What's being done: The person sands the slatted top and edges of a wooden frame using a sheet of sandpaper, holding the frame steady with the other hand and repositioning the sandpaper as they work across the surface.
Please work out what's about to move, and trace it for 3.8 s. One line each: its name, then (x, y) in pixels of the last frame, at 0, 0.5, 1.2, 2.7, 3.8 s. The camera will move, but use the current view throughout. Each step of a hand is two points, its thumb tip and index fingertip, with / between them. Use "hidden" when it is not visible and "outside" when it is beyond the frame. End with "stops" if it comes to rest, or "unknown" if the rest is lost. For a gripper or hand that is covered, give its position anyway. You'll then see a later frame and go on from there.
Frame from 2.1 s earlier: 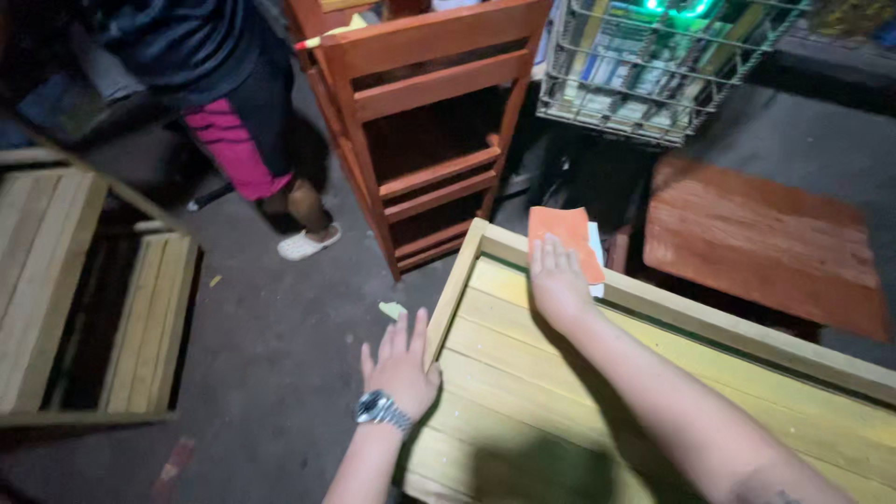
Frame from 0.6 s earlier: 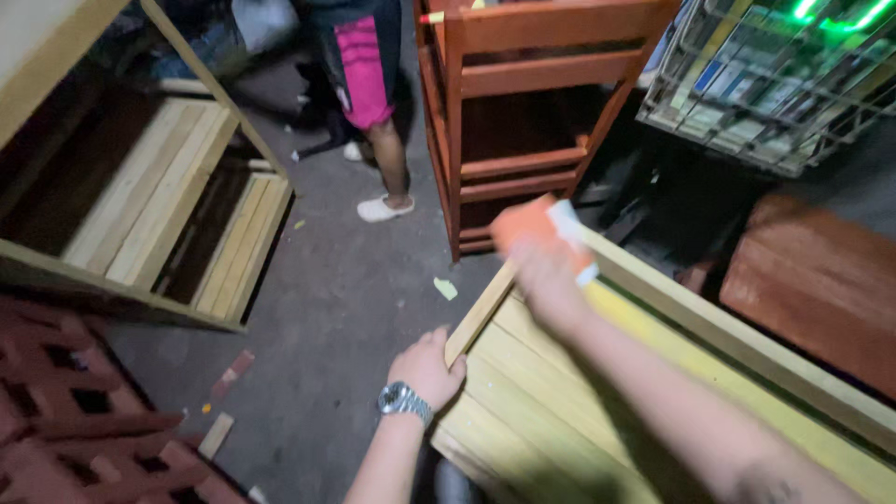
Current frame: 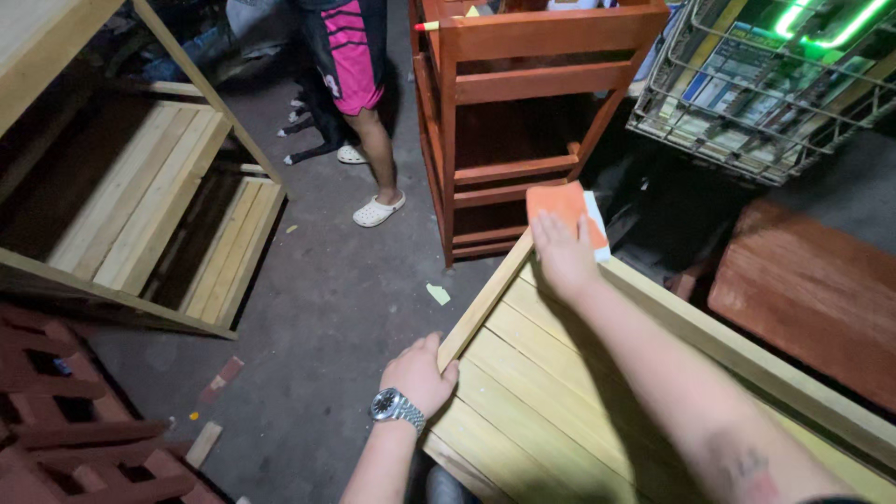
orange sandpaper sheet: (564, 221) (559, 223) (541, 241) (528, 247) (550, 233)
left hand: (455, 364)/(437, 337) (453, 364)/(437, 337) (454, 365)/(440, 347) (453, 363)/(438, 348) (435, 396)/(427, 375)
right hand: (544, 255)/(535, 216) (538, 255)/(529, 224) (517, 279)/(507, 243) (526, 277)/(514, 237) (535, 261)/(537, 214)

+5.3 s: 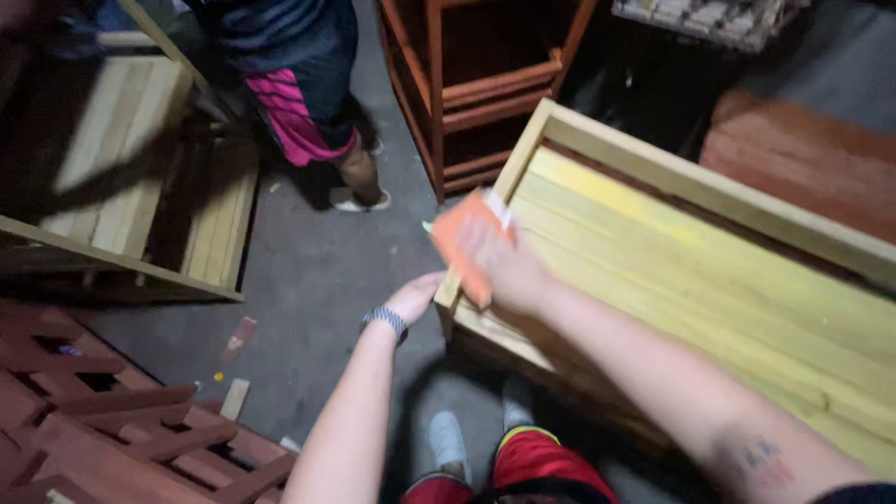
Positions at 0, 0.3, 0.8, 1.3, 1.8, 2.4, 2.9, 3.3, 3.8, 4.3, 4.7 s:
orange sandpaper sheet: (472, 245) (462, 269) (466, 279) (459, 291) (460, 283) (489, 242) (468, 264) (509, 281) (504, 272) (488, 238) (489, 278)
left hand: (451, 274)/(466, 267) (444, 280)/(456, 277) (446, 278)/(460, 268) (444, 283)/(455, 274) (444, 306)/(450, 284) (435, 306)/(443, 286) (434, 292)/(444, 278) (425, 271)/(425, 250) (466, 254)/(469, 250) (431, 256)/(449, 251) (405, 260)/(437, 259)
right hand: (482, 268)/(463, 228) (466, 314)/(450, 261) (474, 312)/(459, 260) (476, 316)/(447, 279) (476, 320)/(450, 271) (489, 281)/(478, 238) (470, 312)/(457, 256) (536, 307)/(522, 266) (559, 283)/(538, 244) (503, 262)/(489, 218) (484, 300)/(459, 263)

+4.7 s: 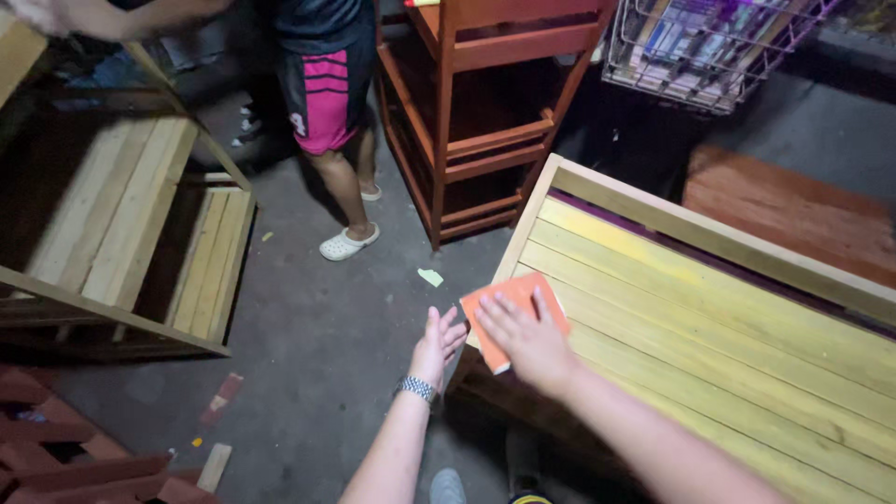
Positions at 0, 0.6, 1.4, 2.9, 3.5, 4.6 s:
orange sandpaper sheet: (514, 319) (519, 292) (518, 295) (506, 327) (503, 325) (539, 264)
left hand: (430, 304)/(457, 302) (413, 315)/(437, 309) (417, 308)/(448, 314) (416, 299)/(452, 306) (412, 297)/(444, 305) (477, 302)/(476, 301)
right hand: (509, 342)/(484, 305) (501, 327)/(479, 293) (504, 332)/(497, 282) (496, 350)/(468, 303) (493, 349)/(466, 305) (519, 286)/(503, 239)

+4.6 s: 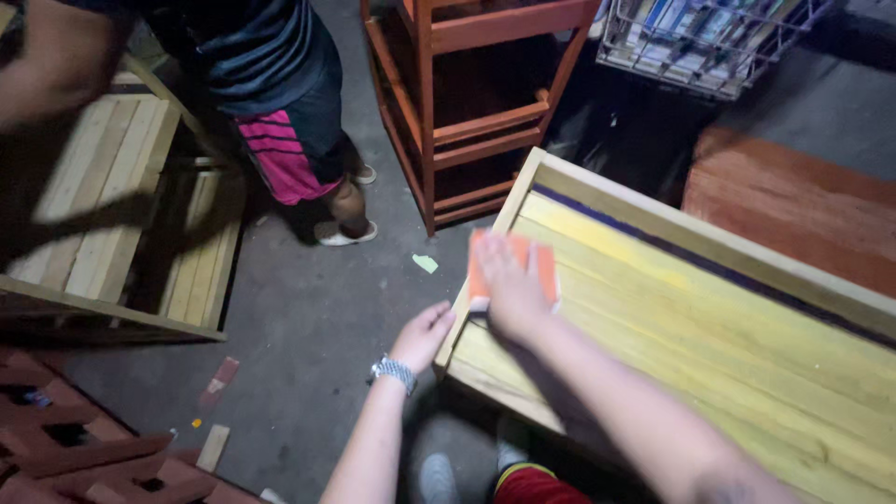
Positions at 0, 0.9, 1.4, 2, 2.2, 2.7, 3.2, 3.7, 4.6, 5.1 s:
orange sandpaper sheet: (512, 272) (539, 222) (534, 219) (534, 236) (507, 307) (492, 335) (478, 333) (490, 318) (466, 347) (465, 369)
left hand: (448, 310)/(451, 305) (452, 302)/(451, 314) (427, 283)/(435, 288) (446, 299)/(449, 298) (454, 308)/(456, 298) (430, 304)/(448, 299) (375, 317)/(391, 305) (382, 324)/(411, 313) (392, 314)/(430, 317) (383, 308)/(418, 310)
right hand: (491, 294)/(475, 245) (523, 248)/(504, 196) (520, 241)/(502, 192) (520, 263)/(501, 213) (501, 328)/(472, 284) (486, 355)/(453, 310) (453, 352)/(422, 326) (473, 347)/(440, 302) (452, 385)/(426, 336) (459, 385)/(428, 336)

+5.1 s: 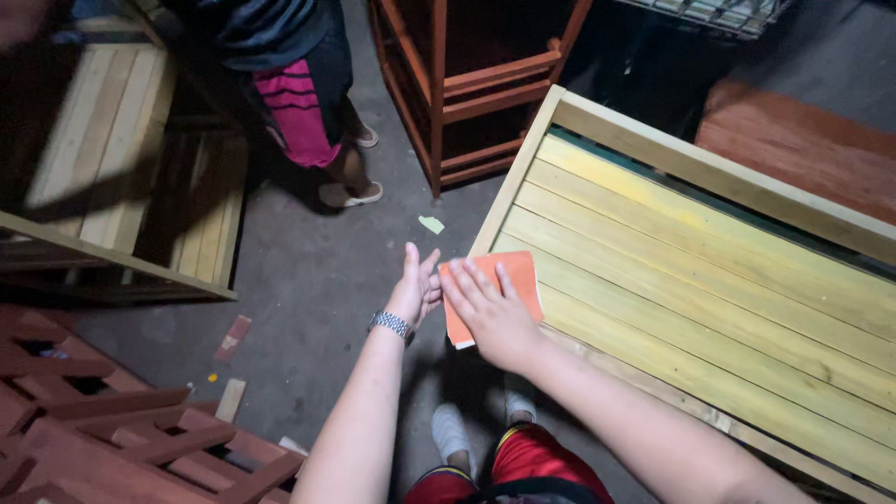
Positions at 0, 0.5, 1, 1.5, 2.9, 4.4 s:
orange sandpaper sheet: (490, 297) (499, 272) (522, 241) (524, 223) (557, 164) (616, 147)
left hand: (408, 241)/(438, 249) (413, 243)/(443, 252) (421, 238)/(447, 250) (429, 223)/(456, 239) (506, 249)/(498, 217) (526, 166)/(513, 136)
right hand: (483, 313)/(454, 266) (491, 292)/(461, 246) (498, 263)/(479, 215) (501, 243)/(492, 191) (538, 174)/(532, 123) (582, 166)/(610, 104)

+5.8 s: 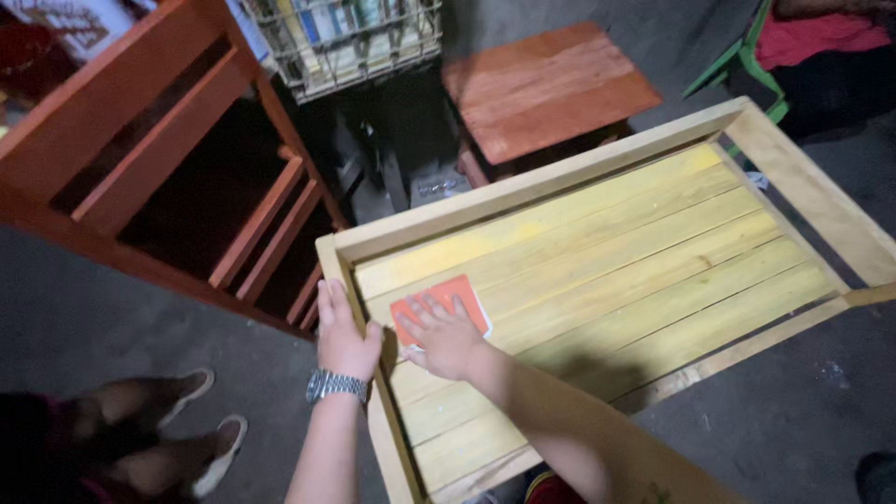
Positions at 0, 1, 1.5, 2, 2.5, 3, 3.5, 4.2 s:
orange sandpaper sheet: (440, 315) (463, 300) (506, 261) (547, 249) (497, 292) (462, 337) (442, 383) (517, 404)
left hand: (374, 326)/(331, 281) (370, 339)/(334, 290) (373, 340)/(336, 290) (372, 342)/(336, 292) (371, 337)/(334, 290) (372, 338)/(334, 297) (389, 402)/(338, 369) (391, 427)/(346, 392)
right hand: (403, 359)/(402, 312) (427, 311)/(426, 287) (454, 262)/(461, 237) (500, 244)/(505, 218) (463, 302)/(459, 274) (440, 358)/(431, 328) (417, 411)/(400, 378) (506, 439)/(479, 403)

